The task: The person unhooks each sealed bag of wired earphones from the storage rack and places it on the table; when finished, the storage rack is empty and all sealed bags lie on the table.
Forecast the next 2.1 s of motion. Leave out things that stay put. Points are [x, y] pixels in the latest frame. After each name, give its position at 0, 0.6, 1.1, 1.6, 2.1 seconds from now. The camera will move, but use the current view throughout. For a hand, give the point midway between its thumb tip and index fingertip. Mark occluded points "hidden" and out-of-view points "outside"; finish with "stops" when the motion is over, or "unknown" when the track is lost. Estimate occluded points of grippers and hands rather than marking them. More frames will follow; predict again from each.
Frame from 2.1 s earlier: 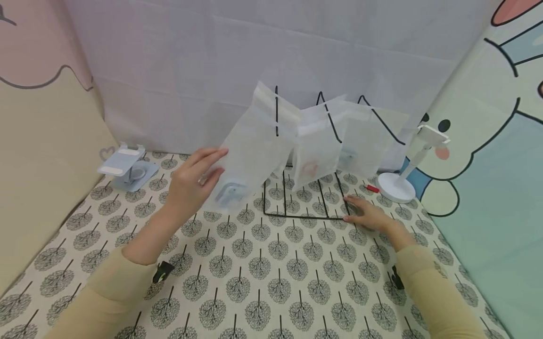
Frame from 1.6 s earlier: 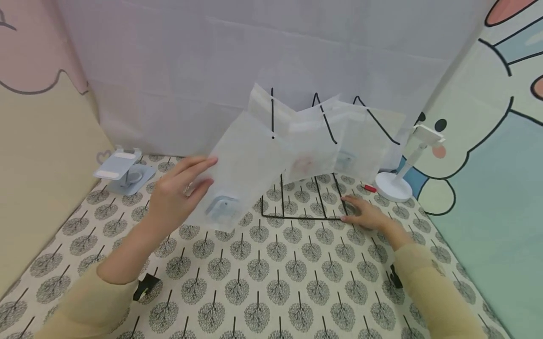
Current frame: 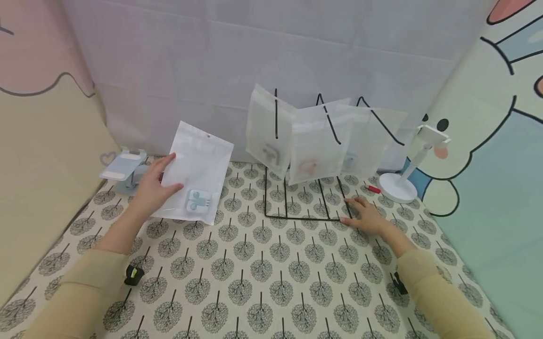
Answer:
sealed bag of blue earphones: [195, 173] [187, 180] [186, 183] [187, 188] [187, 190]
left hand: [176, 169] [173, 181] [172, 189] [173, 194] [186, 174]

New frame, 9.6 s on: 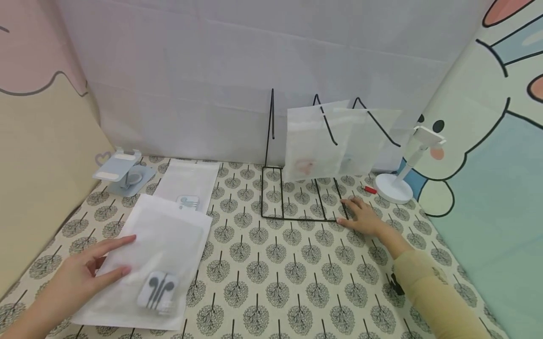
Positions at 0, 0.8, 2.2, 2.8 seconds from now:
sealed bag of black earphones: [151, 262] [148, 273] [153, 278] [153, 278]
left hand: [131, 253] [128, 257] [172, 189] [238, 157]

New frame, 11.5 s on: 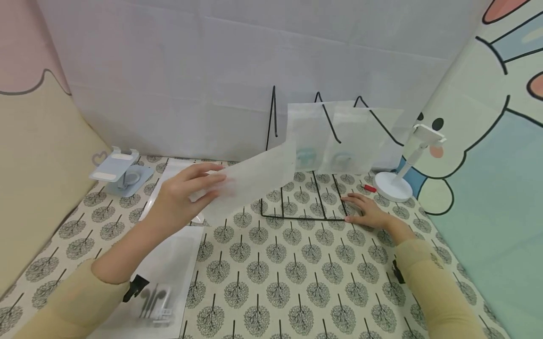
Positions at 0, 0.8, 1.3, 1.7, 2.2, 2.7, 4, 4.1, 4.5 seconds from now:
sealed bag of pink earphones: [249, 183] [241, 232] [237, 244] [231, 255] [237, 270] stops
left hand: [221, 187] [208, 222] [208, 240] [207, 259] [214, 278] [211, 274] [261, 196] [261, 196] unknown

